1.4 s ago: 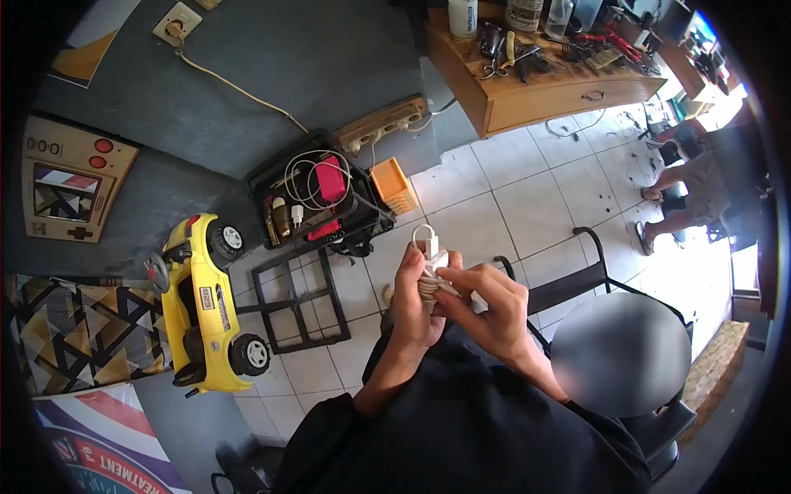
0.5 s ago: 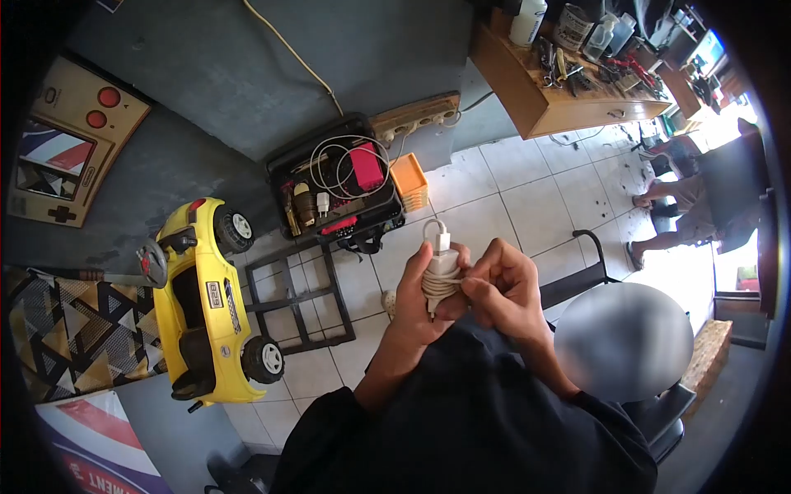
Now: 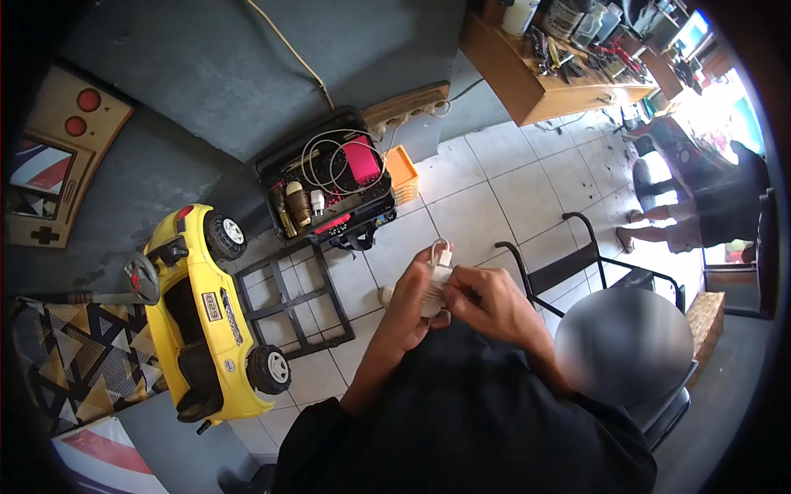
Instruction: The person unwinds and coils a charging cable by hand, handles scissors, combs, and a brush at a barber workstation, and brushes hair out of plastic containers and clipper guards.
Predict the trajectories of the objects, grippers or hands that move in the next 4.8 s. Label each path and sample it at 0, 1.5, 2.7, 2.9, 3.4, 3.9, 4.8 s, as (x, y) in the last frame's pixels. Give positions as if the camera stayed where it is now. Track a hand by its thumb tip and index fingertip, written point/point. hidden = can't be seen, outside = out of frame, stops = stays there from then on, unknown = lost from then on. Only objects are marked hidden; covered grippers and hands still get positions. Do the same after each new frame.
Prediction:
white charger with cord wrapped around it: (436, 284) (513, 269) (492, 269) (496, 267) (502, 254) (499, 278) (505, 264)
left hand: (422, 258)/(452, 258) (480, 243)/(509, 248) (466, 240)/(491, 251) (475, 239)/(497, 252) (484, 227)/(497, 238) (486, 250)/(504, 239) (521, 289)/(507, 247)
right hand: (451, 297)/(457, 293) (526, 290)/(537, 286) (508, 295)/(514, 251) (513, 286)/(517, 250) (507, 283)/(522, 271) (521, 290)/(521, 276) (515, 276)/(522, 254)

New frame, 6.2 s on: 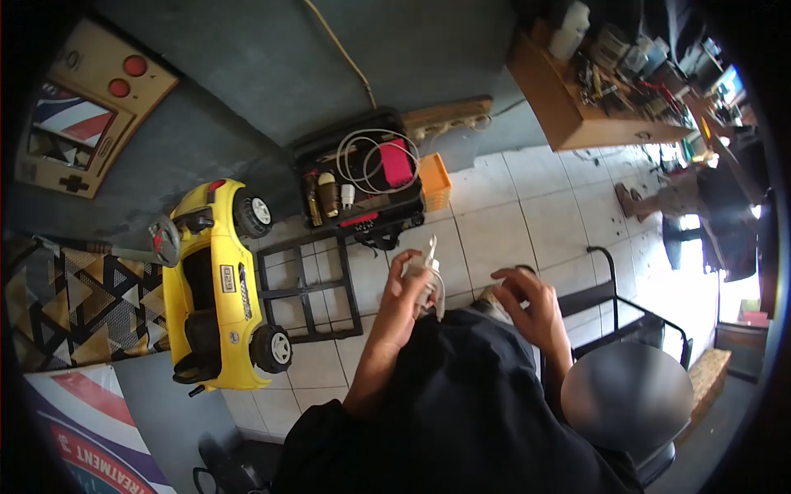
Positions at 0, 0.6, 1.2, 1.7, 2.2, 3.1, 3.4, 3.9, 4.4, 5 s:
white charger with cord wrapped around it: (425, 274) (387, 275) (366, 202) (346, 200) (359, 199) (357, 188) (358, 188) (358, 194) (358, 200) (361, 191)
long white charging cable: (374, 162) (374, 162) (374, 162) (374, 162) (374, 162) (374, 162) (374, 162) (374, 162) (374, 153) (414, 101)
left hand: (423, 270)/(420, 254) (400, 289)/(383, 254) (371, 218)/(363, 208) (350, 201)/(347, 203) (361, 199)/(360, 204) (363, 196)/(348, 186) (362, 198)/(351, 181) (358, 203)/(340, 184) stops
right hand: (498, 292)/(499, 280) (400, 274)/(394, 273) (375, 205)/(376, 199) (383, 196)/(378, 196) (369, 200)/(366, 181) (364, 199)/(365, 178) (365, 199)/(363, 174) (370, 202)/(372, 187) (362, 173)/(365, 168) (392, 127)/(392, 119)

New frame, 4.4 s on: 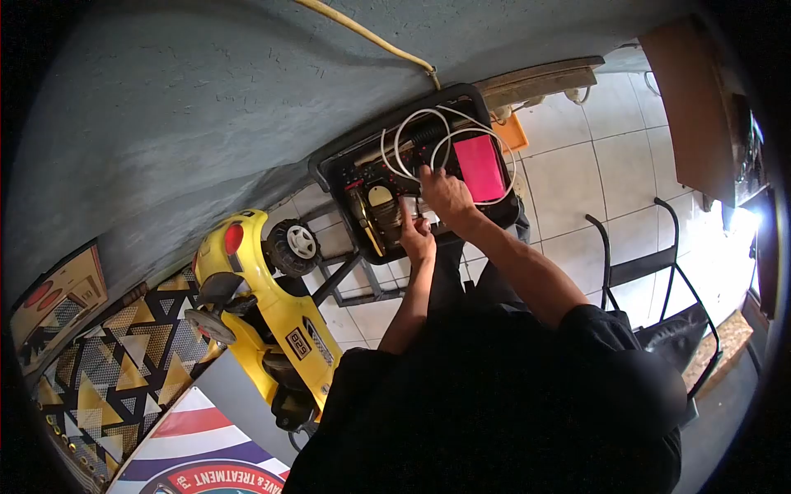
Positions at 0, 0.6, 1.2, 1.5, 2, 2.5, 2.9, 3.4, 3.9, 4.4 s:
white charger with cord wrapped around it: (428, 215) (427, 197) stops
long white charging cable: (442, 151) (555, 163) (541, 236) (527, 258) (487, 339) (468, 422) (471, 448) (527, 486) (535, 493) outside
left hand: (425, 220)/(397, 197) (426, 213)/(396, 189) (493, 244)/(497, 219) (462, 277)/(459, 263) (446, 365)/(440, 356) (466, 426)/(471, 421) (446, 449)/(451, 440) (477, 475)/(476, 468) outside (497, 493)/(500, 489)
right hand: (429, 185)/(432, 176) (514, 221)/(514, 204) (597, 252)/(590, 286) (571, 232)/(538, 240) (552, 332)/(536, 325) (471, 445)/(470, 424) (495, 461)/(491, 448) outside (538, 493)/(539, 491) outside

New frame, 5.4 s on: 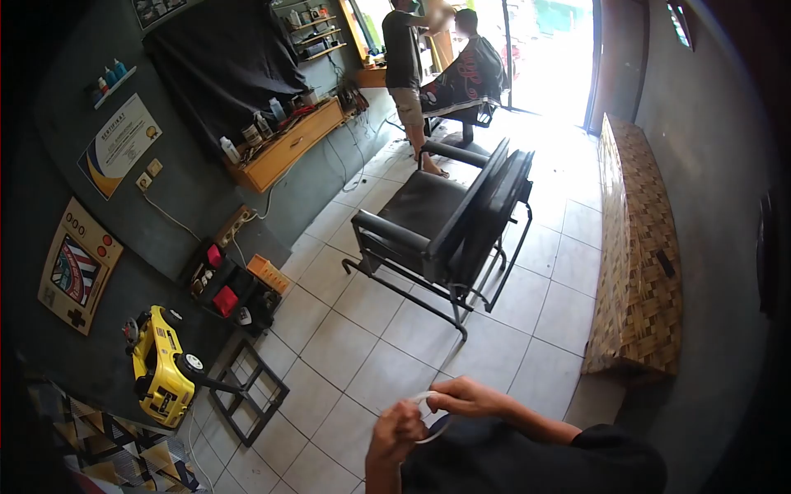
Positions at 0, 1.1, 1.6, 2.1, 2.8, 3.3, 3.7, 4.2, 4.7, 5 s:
long white charging cable: (429, 414) (455, 368) (503, 399) (471, 410) (317, 391) (229, 383) (276, 398) (229, 324) (207, 298) (184, 305)
left hand: (395, 400)/(409, 417) (414, 380)/(435, 379) (484, 400)/(501, 409) (432, 428)/(453, 431) (290, 414)/(304, 418) (222, 398)/(239, 397) (274, 388)/(287, 402) (206, 336)/(211, 344) (178, 311)/(175, 312) (165, 316)/(175, 318)
right hand: (430, 400)/(434, 408) (489, 400)/(476, 379) (505, 374)/(500, 387) (475, 388)/(473, 380) (333, 378)/(334, 377) (305, 411)/(302, 405) (262, 393)/(246, 373) (247, 300)/(252, 323) (266, 314)/(262, 315) (312, 329)/(305, 323)

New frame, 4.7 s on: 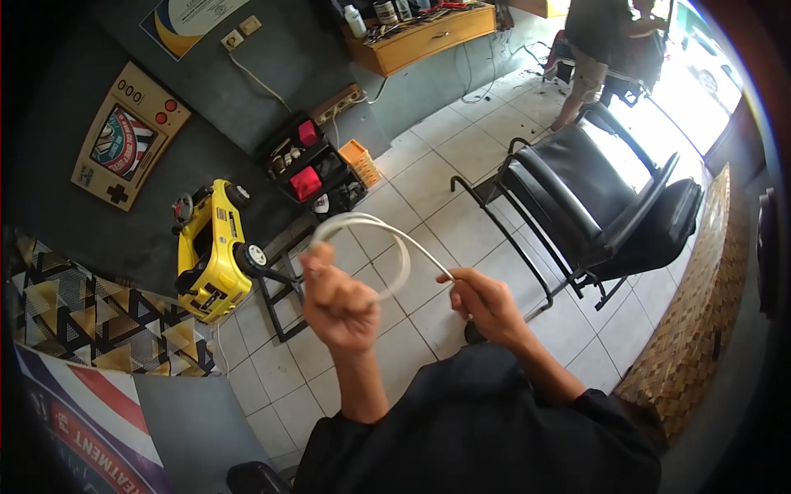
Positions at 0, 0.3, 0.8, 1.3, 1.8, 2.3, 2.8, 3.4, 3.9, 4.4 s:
long white charging cable: (365, 241) (301, 231) (457, 280) (446, 300) (474, 311) (484, 290) (486, 235) (428, 186) (394, 124) (354, 117)
left hand: (302, 256)/(305, 267) (266, 252)/(286, 259) (434, 270)/(453, 299) (405, 272)/(424, 290) (433, 302)/(453, 319) (451, 269)/(469, 274) (441, 220)/(455, 231) (411, 184)/(425, 205) (372, 134)/(388, 130) (339, 107)/(341, 122)
right hand: (458, 285)/(443, 280) (488, 304)/(480, 293) (502, 229)/(494, 239) (458, 279)/(447, 255) (473, 275)/(455, 271) (489, 251)/(479, 244) (491, 223)/(480, 215) (432, 196)/(421, 169) (407, 107)/(407, 119) (354, 106)/(361, 117)

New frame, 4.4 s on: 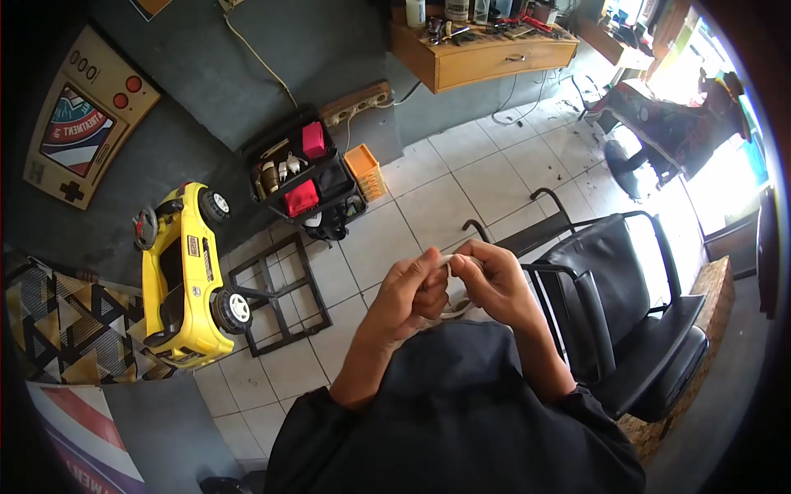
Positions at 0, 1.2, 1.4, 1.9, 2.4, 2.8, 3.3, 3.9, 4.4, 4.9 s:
long white charging cable: (450, 282) (444, 237) (469, 221) (483, 193) (470, 169) (475, 172) (490, 200) (493, 201) (497, 203) (486, 213)
left hand: (424, 246)/(425, 286) (419, 214)/(413, 259) (462, 219)/(454, 256) (475, 174)/(483, 212) (428, 152)/(430, 186) (423, 176)/(453, 198) (451, 178)/(473, 207) (474, 189)/(486, 197) (478, 185)/(489, 218) (463, 180)/(494, 210)
right hand: (454, 260)/(455, 269) (444, 202)/(453, 236) (481, 210)/(476, 230) (487, 179)/(484, 184) (541, 134)/(480, 163) (504, 137)/(473, 141) (491, 150)/(476, 184) (491, 170)/(490, 192) (494, 171)/(500, 193) (505, 187)/(504, 208)

